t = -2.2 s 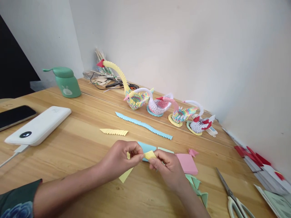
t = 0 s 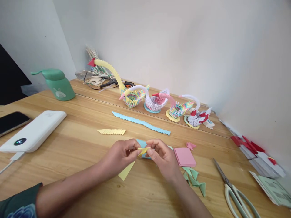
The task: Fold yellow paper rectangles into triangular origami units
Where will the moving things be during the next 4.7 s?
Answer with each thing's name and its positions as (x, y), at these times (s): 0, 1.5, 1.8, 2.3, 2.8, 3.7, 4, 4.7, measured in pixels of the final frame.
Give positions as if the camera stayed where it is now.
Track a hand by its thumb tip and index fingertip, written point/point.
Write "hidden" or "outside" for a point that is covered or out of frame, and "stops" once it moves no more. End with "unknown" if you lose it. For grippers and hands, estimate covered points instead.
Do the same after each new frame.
folded yellow paper piece: (143, 151) (144, 151) (144, 152) (144, 151) (143, 154) (142, 154) (142, 154) (140, 156)
right hand: (147, 149)/(146, 144) (148, 150)/(143, 146) (148, 149)/(143, 146) (146, 151)/(143, 146) (147, 149)/(144, 145) (147, 151)/(143, 146) (147, 150)/(143, 146) (144, 153)/(142, 148)

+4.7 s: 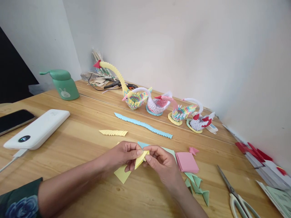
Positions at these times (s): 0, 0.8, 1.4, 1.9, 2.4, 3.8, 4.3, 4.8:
folded yellow paper piece: (141, 159) (146, 152) (145, 158) (143, 160) (142, 155) (146, 158) (146, 156) (146, 155)
left hand: (146, 151)/(140, 159) (147, 154)/(141, 156) (146, 159)/(139, 159) (146, 152)/(142, 157) (142, 148)/(137, 155) (144, 154)/(149, 155) (146, 159)/(151, 151) (146, 157)/(151, 158)
right hand: (145, 156)/(143, 150) (148, 152)/(146, 152) (149, 154)/(145, 151) (149, 153)/(146, 150) (163, 154)/(159, 146) (147, 154)/(151, 164) (147, 153)/(153, 163) (147, 151)/(146, 161)

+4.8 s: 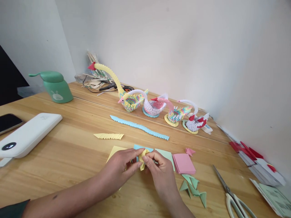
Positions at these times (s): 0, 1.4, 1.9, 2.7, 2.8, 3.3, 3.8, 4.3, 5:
left hand: (143, 161)/(148, 161) (138, 155)/(148, 153) (141, 156)/(149, 153) (143, 160)/(147, 148) (142, 160)/(147, 148) (135, 160)/(148, 146) (141, 153)/(144, 147) (135, 155)/(142, 153) (141, 155)/(142, 159)
right hand: (143, 154)/(143, 164) (151, 152)/(149, 157) (146, 159)/(141, 154) (145, 158)/(143, 157) (146, 157)/(144, 156) (146, 160)/(144, 153) (145, 156)/(142, 155) (143, 157)/(140, 161) (142, 158)/(142, 162)

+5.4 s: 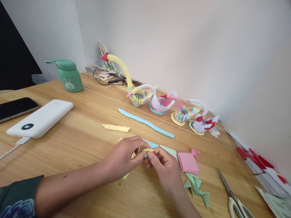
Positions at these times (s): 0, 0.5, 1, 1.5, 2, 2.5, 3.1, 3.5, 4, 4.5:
left hand: (145, 153)/(151, 154) (144, 153)/(151, 150) (144, 154)/(153, 147) (146, 154)/(147, 154) (147, 152)/(146, 158) (146, 148)/(146, 156) (146, 146)/(144, 151) (145, 143)/(146, 149) (146, 145)/(146, 152) (146, 148)/(142, 156)
right hand: (149, 152)/(148, 160) (151, 150)/(149, 158) (150, 151)/(150, 150) (157, 148)/(154, 138) (153, 150)/(151, 143) (147, 151)/(151, 145) (150, 149)/(150, 152) (150, 148)/(149, 152) (151, 148)/(150, 149) (151, 147)/(150, 148)

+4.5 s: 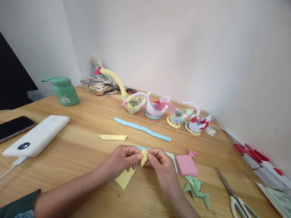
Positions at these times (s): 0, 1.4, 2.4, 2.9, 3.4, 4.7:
left hand: (143, 154)/(140, 162) (144, 149)/(140, 156) (146, 156)/(141, 168) (143, 161)/(139, 171) (146, 161)/(142, 168) (146, 155)/(143, 161)
right hand: (148, 152)/(147, 153) (144, 156)/(145, 162) (151, 151)/(151, 157) stops

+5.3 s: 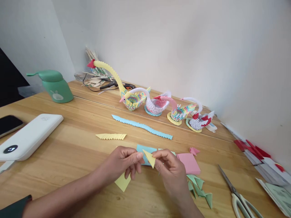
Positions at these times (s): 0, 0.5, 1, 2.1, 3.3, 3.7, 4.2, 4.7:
folded yellow paper piece: (150, 158) (142, 159) (149, 156) (146, 160) (147, 158) (147, 157) (145, 158) (146, 160)
left hand: (145, 154)/(142, 168) (144, 156)/(139, 165) (145, 165)/(145, 166) (145, 161)/(147, 162) (143, 156)/(143, 162) (143, 158)/(145, 157) (144, 154)/(141, 162) (144, 159)/(144, 163)
right hand: (152, 158)/(153, 159) (149, 163)/(145, 161) (151, 159)/(150, 156) (149, 162)/(146, 164) (152, 162)/(149, 165) (152, 160)/(149, 156) (157, 159)/(153, 160) (152, 162)/(150, 166)

